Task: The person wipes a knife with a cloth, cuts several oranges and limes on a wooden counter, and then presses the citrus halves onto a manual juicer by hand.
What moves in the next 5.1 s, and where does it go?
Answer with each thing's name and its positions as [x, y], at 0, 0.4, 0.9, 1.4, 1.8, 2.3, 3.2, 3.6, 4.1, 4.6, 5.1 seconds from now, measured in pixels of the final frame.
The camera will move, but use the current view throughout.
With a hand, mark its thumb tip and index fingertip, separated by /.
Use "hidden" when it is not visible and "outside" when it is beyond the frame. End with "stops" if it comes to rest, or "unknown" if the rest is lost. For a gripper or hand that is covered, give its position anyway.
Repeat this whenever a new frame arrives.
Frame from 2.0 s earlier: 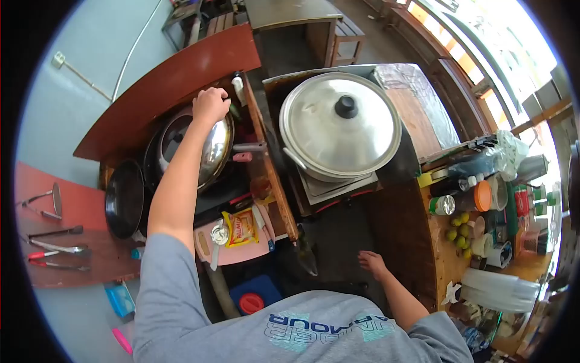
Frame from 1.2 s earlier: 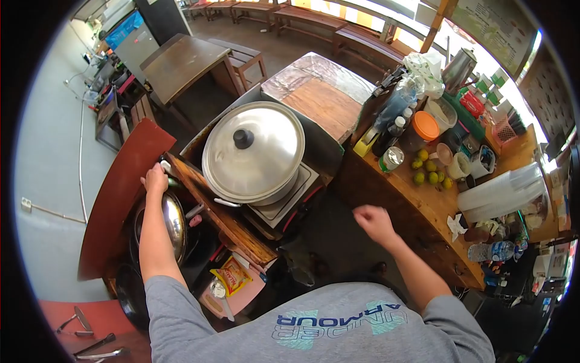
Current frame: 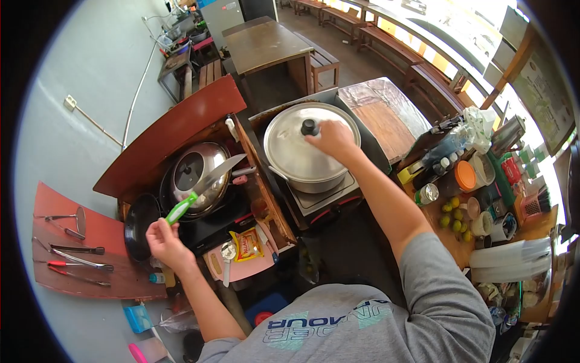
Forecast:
green-handled knife: [205, 185] [430, 231] [493, 279] [444, 276] [464, 267] [462, 277] [442, 269] [436, 244] [447, 236] stops
yellowish orange (whole, later a half): hidden hidden [467, 236] [467, 236] [467, 236] [467, 236] [467, 236] [467, 236] [464, 242] [450, 242] [450, 243]
left hand: [159, 219]/[160, 221] [381, 231]/[376, 231] [476, 298]/[477, 295] [444, 276]/[438, 281] [455, 271]/[454, 266] [455, 281]/[455, 275] [433, 278]/[433, 272] [430, 248]/[425, 250] [438, 235]/[447, 232] [443, 236]/[453, 233] [448, 241]/[458, 238]
right hand: [308, 141]/[321, 136] [416, 238]/[408, 227] [483, 291]/[477, 285] [460, 284]/[466, 277] [463, 275]/[461, 272] [463, 278]/[463, 274] [459, 274]/[460, 270] [473, 243]/[473, 244] [462, 245]/[469, 241] [449, 249]/[453, 238] [448, 249]/[452, 238]

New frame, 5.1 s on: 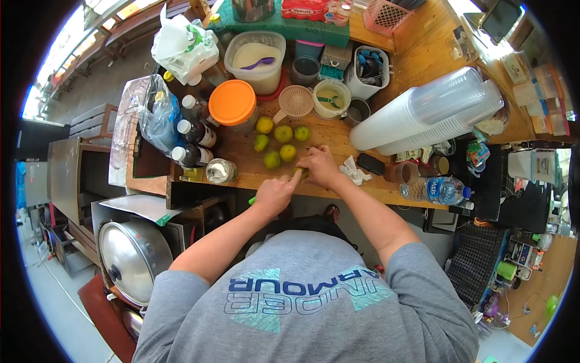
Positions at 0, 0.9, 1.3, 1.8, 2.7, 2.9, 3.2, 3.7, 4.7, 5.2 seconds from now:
green-handled knife: [288, 183] [285, 183] [282, 186] [282, 186] [292, 180] [293, 182] [310, 199] [304, 176] [310, 194] [312, 191]
green orange (whole, later a half): [302, 133] [302, 133] [302, 133] [302, 133] [302, 133] [302, 133] [300, 132] [332, 171] [325, 178] [326, 177]
left hand: [288, 191]/[299, 170] [283, 193]/[292, 175] [276, 194]/[289, 176] [274, 195]/[287, 177] [277, 201]/[286, 181] [280, 203]/[287, 185] [300, 214]/[308, 199] [299, 194]/[302, 175] [299, 212]/[309, 192] [312, 202]/[318, 182]
right hand: [306, 182]/[299, 166] [307, 182]/[301, 164] [306, 182]/[300, 165] [303, 179]/[303, 161] [319, 182]/[325, 174] [328, 173]/[330, 166] [303, 137]/[304, 123] [329, 175]/[338, 162] [328, 190]/[321, 174] [329, 187]/[322, 173]

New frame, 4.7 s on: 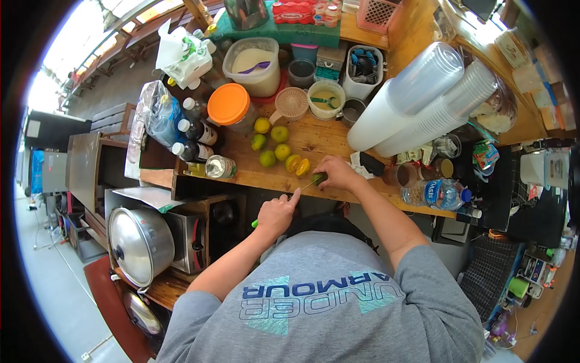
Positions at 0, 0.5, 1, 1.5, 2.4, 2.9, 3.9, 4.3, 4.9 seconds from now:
green-handled knife: [298, 191] [300, 189] [303, 187] [301, 186] [304, 184] [305, 184] [268, 201] [285, 204] [322, 176]
green orange (whole, later a half): [320, 178] [320, 177] [318, 177] [315, 177] [320, 173] [321, 172] [317, 161] [315, 156] [315, 156]
yellow-green orange (whole, later a half): [282, 152] [282, 152] [282, 152] [282, 152] [282, 152] [282, 152] [282, 152] [289, 143] [363, 175]
orange half: hidden hidden hidden hidden [328, 178] [331, 175] [328, 154] [327, 145] [327, 145]
left hand: [287, 208]/[298, 190] [299, 200]/[307, 180] [306, 194]/[309, 182] [298, 195]/[307, 178] [296, 196]/[307, 178] [295, 201]/[305, 181] [262, 218]/[263, 206] [275, 221]/[279, 208] [313, 191]/[322, 176]
right hand: [321, 189]/[315, 174] [321, 187]/[315, 172] [320, 188]/[314, 174] [317, 186]/[312, 173] [322, 184]/[331, 175] [324, 181]/[334, 173] [294, 156]/[300, 142] [287, 153]/[302, 149] [363, 179]/[367, 175]

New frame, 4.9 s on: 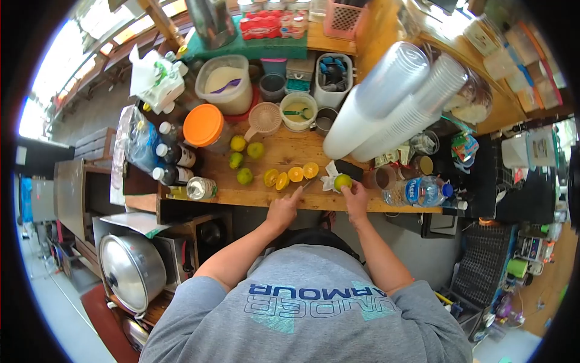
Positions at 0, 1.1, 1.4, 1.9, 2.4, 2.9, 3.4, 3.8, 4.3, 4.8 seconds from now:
green-handled knife: [301, 188] [281, 207] [279, 208] [285, 201] [285, 201] [283, 202] [286, 200] [257, 205] [216, 217] [219, 211]
yellow-green orange (whole, later a half): [343, 182] [301, 191] [300, 192] [300, 191] [300, 191] [299, 191] [298, 186] stops
green orange (whole, later a half): [244, 176] [244, 176] [244, 176] [244, 176] [244, 176] [244, 176] [244, 176] [244, 176] [245, 175] [243, 191]
left hand: [294, 204]/[301, 187] [270, 223]/[281, 205] [273, 222]/[280, 203] [286, 212]/[291, 194] [284, 210]/[291, 193] [275, 216]/[284, 197] [278, 213]/[285, 197] [246, 224]/[251, 209] [212, 235]/[212, 223] [216, 226]/[219, 208]
right hand: [342, 186]/[346, 182] [305, 202]/[298, 185] [305, 202]/[295, 186] [307, 200]/[298, 185] [304, 201]/[295, 185] [304, 198]/[297, 183] [305, 198]/[314, 189] [312, 192]/[320, 176] [243, 183]/[250, 169] [247, 195]/[236, 188]

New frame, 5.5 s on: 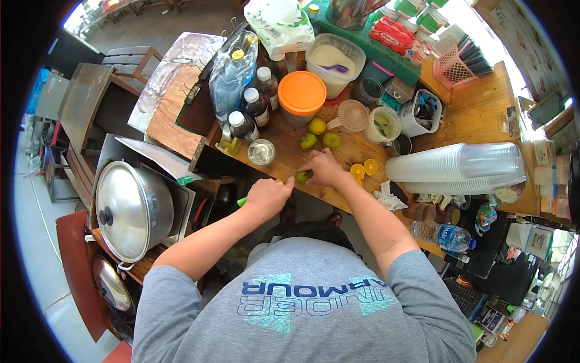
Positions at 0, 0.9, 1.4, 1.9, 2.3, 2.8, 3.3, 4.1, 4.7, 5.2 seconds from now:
green-handled knife: [283, 184] [286, 182] [286, 181] [284, 183] [291, 181] [289, 180] [294, 179] [285, 193] [346, 221] [367, 206]
green orange (whole, later a half): [304, 176] [305, 174] [304, 175] [305, 173] [306, 173] [304, 171] [304, 167] [301, 158] stops
green orange (whole, later a half): [331, 140] [331, 140] [331, 140] [331, 140] [331, 140] [331, 140] [331, 140] [331, 140] [373, 161] [395, 205]
left hand: [281, 193]/[290, 177] [282, 191]/[295, 175] [282, 194]/[292, 176] [269, 199]/[282, 182] [275, 196]/[289, 178] [272, 196]/[286, 180] [281, 192]/[295, 175] [273, 211]/[279, 197] [330, 227]/[342, 221] [359, 214]/[364, 204]
right hand: [312, 184]/[302, 172] [310, 181]/[300, 170] [310, 181]/[301, 171] [309, 183]/[311, 168] [304, 181]/[317, 178] [309, 187]/[320, 183] [311, 188]/[321, 182] [317, 175]/[323, 165] [371, 160]/[373, 157] [392, 203]/[398, 203]

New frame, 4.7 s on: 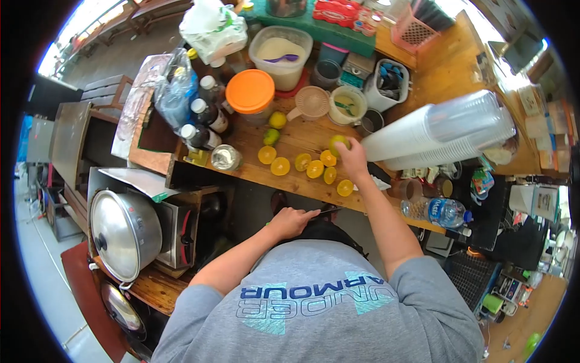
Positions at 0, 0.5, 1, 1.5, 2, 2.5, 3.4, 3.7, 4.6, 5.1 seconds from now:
green-handled knife: [322, 211] [343, 192] [338, 172] [325, 182] [319, 192] [329, 190] [317, 187] [321, 187] [285, 180] [229, 207]
green orange (whole, later a half): [328, 158] [328, 158] [328, 158] [328, 158] [328, 158] [328, 158] [328, 158] [328, 158] [328, 158] [315, 145]
yellow-green orange (whole, later a half): [330, 175] [330, 175] [328, 171] [321, 167] stops
green orange (whole, later a half): [339, 144] [375, 186] [363, 196] [350, 184] [334, 183] [332, 183] [331, 182] [335, 181] [337, 174] [337, 174]
orange half: [345, 188] [345, 188] [340, 162] [331, 155] [331, 155] [331, 155] [331, 155] [331, 155] [331, 155] hidden
left hand: [307, 220]/[318, 211] [337, 202]/[340, 191] [333, 184]/[334, 172] [315, 193]/[322, 180] [310, 204]/[324, 188] [329, 196]/[338, 181] [304, 198]/[319, 182] [309, 198]/[323, 183] [268, 197]/[278, 183] [225, 224]/[226, 211]
right hand: [335, 143]/[340, 140] [373, 185]/[381, 183] [357, 200]/[367, 191] [353, 187]/[360, 174] [341, 194]/[335, 176] [342, 193]/[336, 177] [336, 191]/[336, 175] [334, 190]/[347, 185] [348, 201]/[358, 186] [313, 151]/[319, 138]

